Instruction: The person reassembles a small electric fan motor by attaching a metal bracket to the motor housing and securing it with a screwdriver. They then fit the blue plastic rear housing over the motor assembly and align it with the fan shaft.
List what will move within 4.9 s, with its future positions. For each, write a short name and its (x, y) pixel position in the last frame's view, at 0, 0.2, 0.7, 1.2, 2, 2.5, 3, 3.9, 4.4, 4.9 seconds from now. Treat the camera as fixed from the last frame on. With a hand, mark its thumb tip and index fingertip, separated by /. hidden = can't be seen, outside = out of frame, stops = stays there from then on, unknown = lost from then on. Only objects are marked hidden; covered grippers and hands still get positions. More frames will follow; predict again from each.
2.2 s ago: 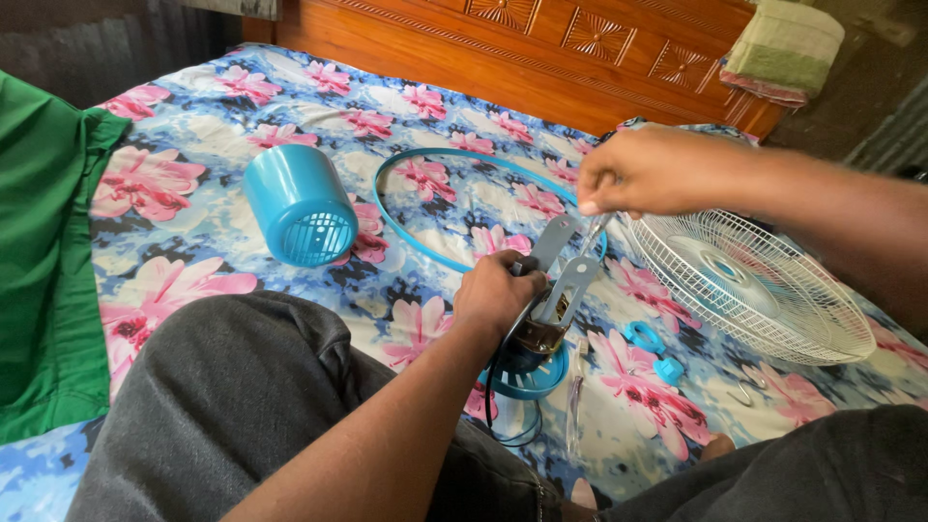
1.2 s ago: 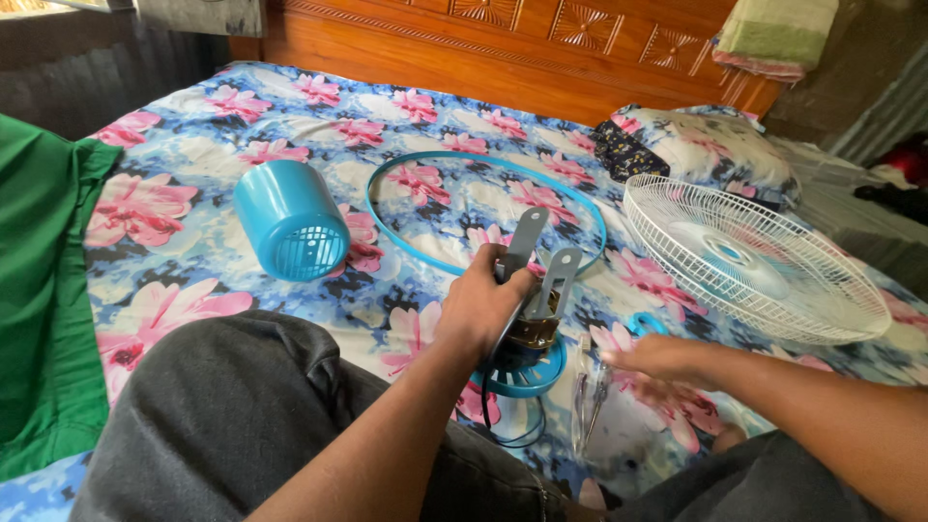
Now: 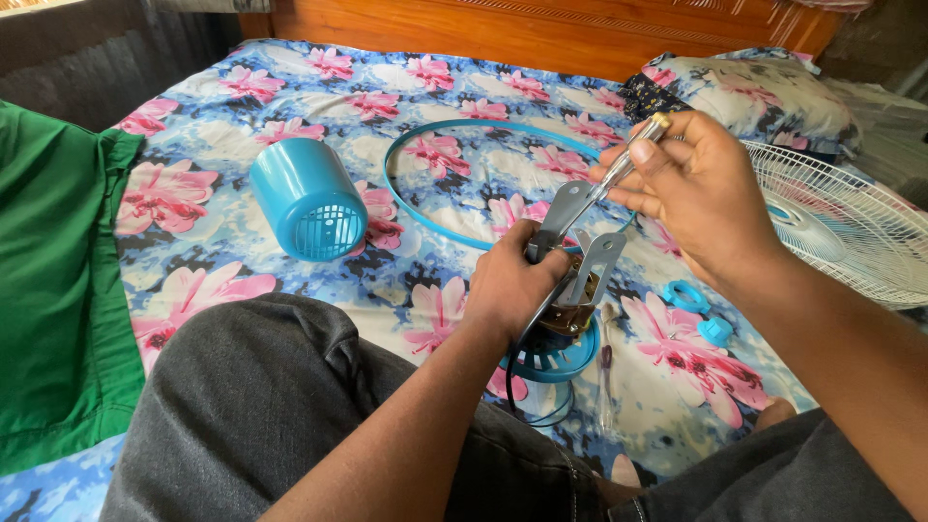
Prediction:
clear-handled tester screwdriver: (609, 180) (607, 185) (605, 181) (594, 172) (586, 183) (586, 191) (580, 175) (582, 186) (579, 185) (581, 176)
right hand: (639, 147)/(636, 140) (640, 146)/(639, 139) (635, 146)/(637, 133) (607, 132)/(596, 116) (564, 146)/(575, 123) (598, 195)/(590, 174) (582, 183)/(585, 165) (577, 158)/(607, 152) (572, 160)/(601, 156) (575, 183)/(580, 158)

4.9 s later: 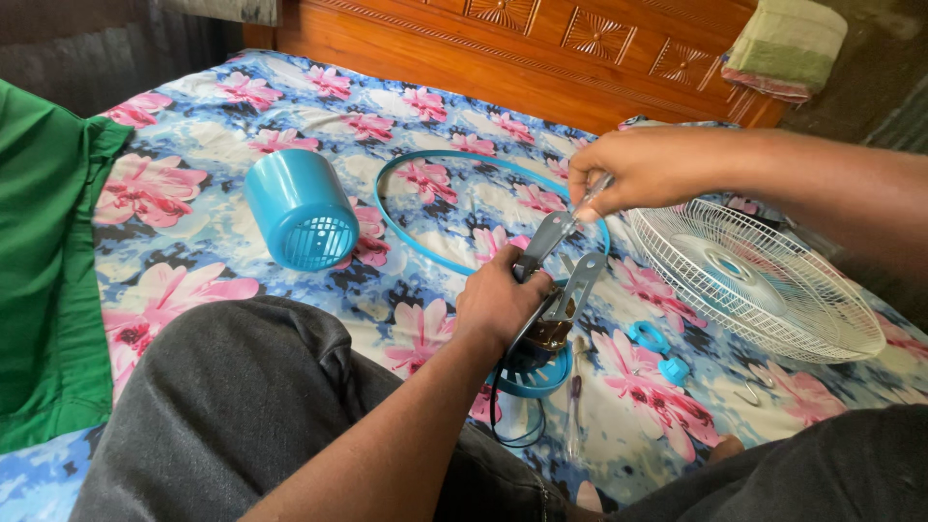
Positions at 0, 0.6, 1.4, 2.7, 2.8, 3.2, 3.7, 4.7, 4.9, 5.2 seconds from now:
fan motor with metal bracket, blue plate and cord: (541, 332) (539, 333) (525, 334) (515, 321) (516, 321) (515, 323) (517, 322) (519, 321) (521, 318) (512, 320)
clear-handled tester screwdriver: (576, 218) (574, 242) (621, 247) (553, 249) (554, 249) (554, 249) (553, 250) (556, 241) (557, 236) (555, 223)
left hand: (544, 281)/(523, 262) (548, 279)/(526, 261) (533, 280)/(541, 275) (512, 264)/(509, 262) (513, 265)/(508, 262) (514, 266)/(513, 263) (514, 266)/(512, 261) (515, 268)/(510, 262) (516, 263)/(507, 257) (511, 225)/(522, 256)
right hand: (571, 223)/(575, 202) (585, 232)/(608, 238) (671, 226)/(659, 225) (558, 239)/(571, 223) (558, 238)/(569, 219) (557, 238)/(564, 217) (561, 239)/(566, 219) (542, 211)/(561, 205) (549, 231)/(550, 211) (544, 206)/(554, 193)

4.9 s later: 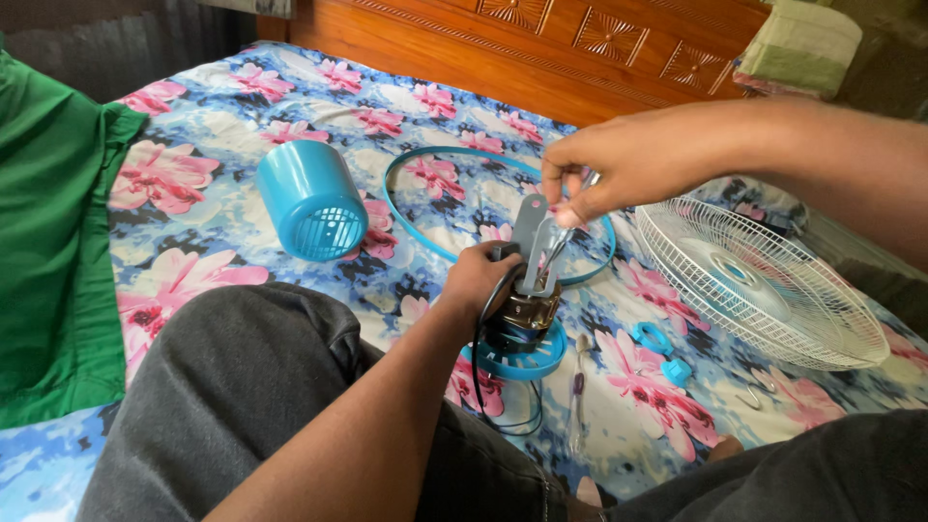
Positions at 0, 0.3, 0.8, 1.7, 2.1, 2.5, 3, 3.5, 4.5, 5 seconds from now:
clear-handled tester screwdriver: (564, 231) (563, 218) (567, 223) (575, 233) (580, 239) (589, 232) (588, 237) (581, 244) stops
left hand: (522, 259)/(513, 253) (519, 220)/(528, 252) (538, 230)/(522, 254) (543, 235)/(524, 255) (548, 238)/(526, 255) stops
right hand: (557, 225)/(558, 206) (552, 201)/(561, 189) (556, 200)/(576, 189) (562, 213)/(584, 207) (578, 224)/(589, 222) (572, 240)/(580, 228) (576, 224)/(628, 224) (571, 231)/(589, 219) (574, 221)/(608, 214) (558, 239)/(589, 223)

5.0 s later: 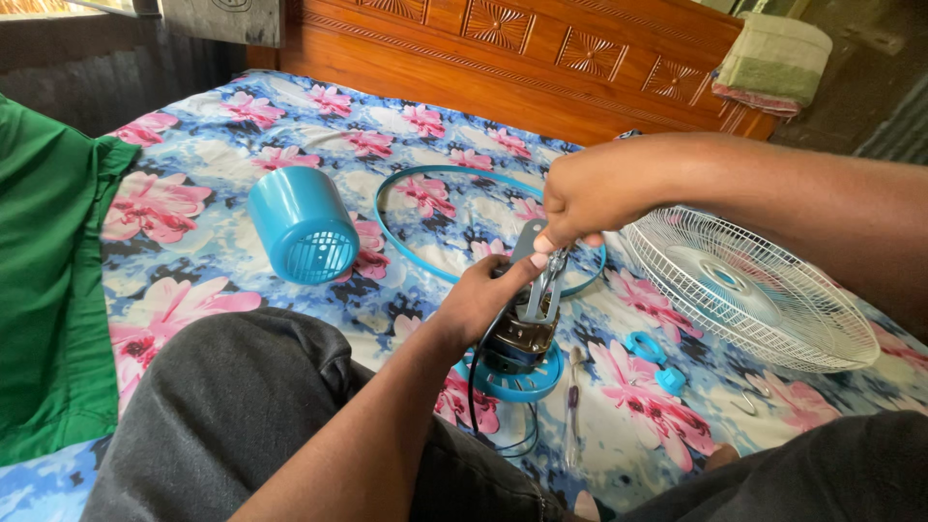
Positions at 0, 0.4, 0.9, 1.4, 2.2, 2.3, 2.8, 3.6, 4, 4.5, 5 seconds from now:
fan motor with metal bracket, blue plate and cord: (519, 336) (519, 337) (519, 325) (517, 325) (480, 272) (489, 280) (518, 293) (564, 255) (645, 203) (723, 174) (601, 223)
clear-handled tester screwdriver: (557, 264) (555, 263) (563, 257) (563, 257) (625, 393) stops
left hand: (540, 260)/(520, 272) (537, 261)/(520, 275) (554, 317)/(518, 251) (544, 315)/(511, 257) (447, 243)/(480, 247) (456, 253)/(497, 251) (491, 256)/(517, 260) (522, 214)/(538, 223) (421, 214)/(418, 218) (421, 281)/(403, 270) (498, 194)/(517, 228)
right hand: (545, 255)/(576, 239) (555, 251)/(563, 234) (573, 247)/(577, 232) (577, 252)/(583, 243) (603, 343)/(610, 350) (610, 272)/(580, 300) (615, 262)/(561, 284) (616, 292)/(552, 271) (693, 235)/(599, 234) (766, 214)/(674, 201) (639, 268)/(602, 245)

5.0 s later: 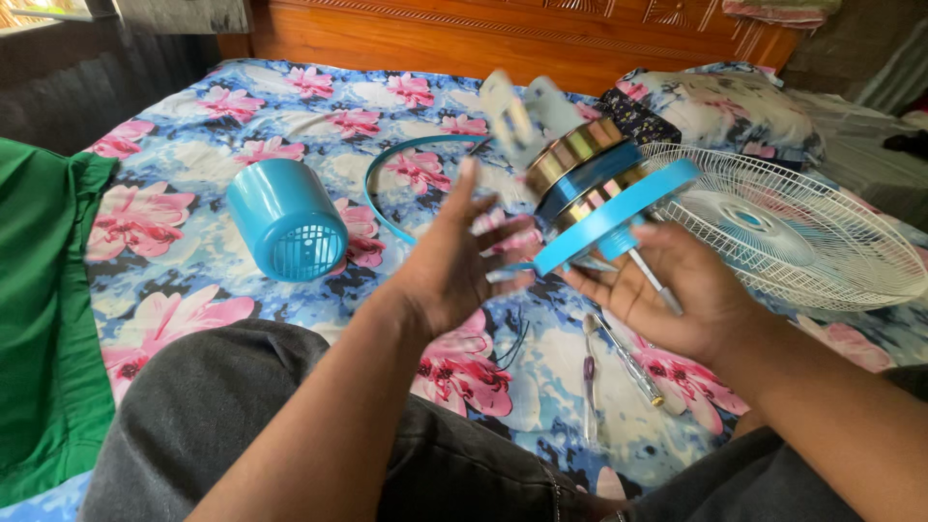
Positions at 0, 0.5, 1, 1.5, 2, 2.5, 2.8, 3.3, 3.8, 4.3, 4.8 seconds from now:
fan motor with metal bracket, blue plate and cord: (589, 183) (479, 289) (467, 314) (477, 336) (486, 336) (491, 334) (484, 345) (494, 342) (506, 348) stops
left hand: (464, 165)/(500, 199) (346, 171)/(361, 165) (351, 193)/(361, 195) (358, 243)/(364, 241) (280, 209)/(314, 215) (471, 251)/(460, 267) (508, 289)/(491, 299) (497, 288)/(487, 295) (489, 285)/(471, 256) (288, 128)/(234, 124) (316, 146)/(250, 149)
right hand: (633, 230)/(591, 208) (555, 316)/(545, 278) (548, 336)/(542, 280) (528, 346)/(538, 311) (518, 340)/(549, 314) (543, 273)/(568, 217) (521, 248)/(518, 217) (510, 308)/(480, 279) (605, 152)/(575, 190) (592, 183)/(580, 216) (575, 196)/(555, 197)

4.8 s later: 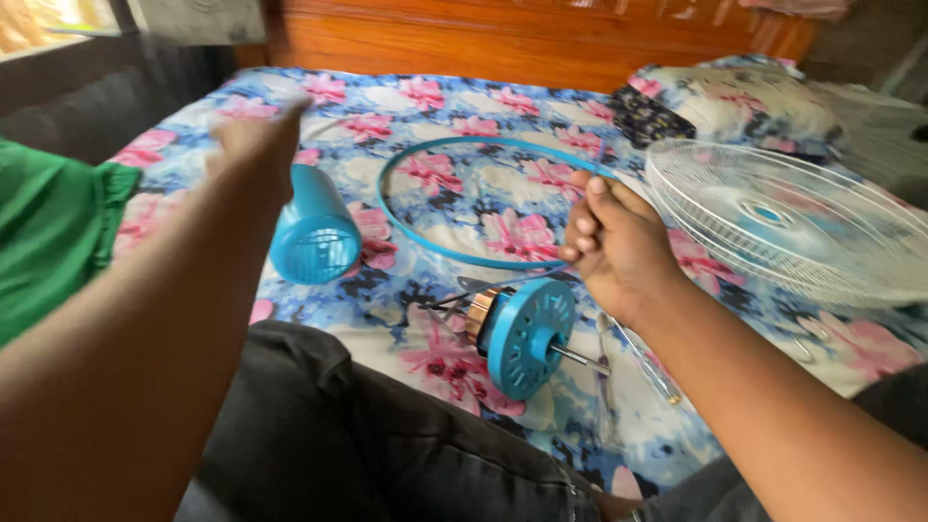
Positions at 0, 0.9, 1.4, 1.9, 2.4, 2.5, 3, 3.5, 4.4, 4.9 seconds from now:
blue plastic rear motor housing: (313, 226) (413, 147) (490, 203) (473, 197) (469, 208) (469, 212) (487, 252) (485, 258) (388, 255) (397, 229)
left hand: (330, 133)/(264, 137) (304, 103)/(398, 105) (402, 154)/(481, 172) (384, 160)/(454, 161) (376, 173)/(443, 184) (380, 169)/(444, 183) (413, 172)/(463, 208) (430, 219)/(452, 228) (251, 203)/(275, 213) (224, 83)/(257, 112)
right hand: (596, 182)/(576, 183) (569, 116)/(553, 128) (527, 224)/(496, 224) (518, 203)/(502, 211) (450, 219)/(447, 228) (448, 225)/(443, 233) (432, 243)/(425, 245) (442, 256)/(431, 252) (532, 282)/(568, 269) (514, 289)/(571, 262)

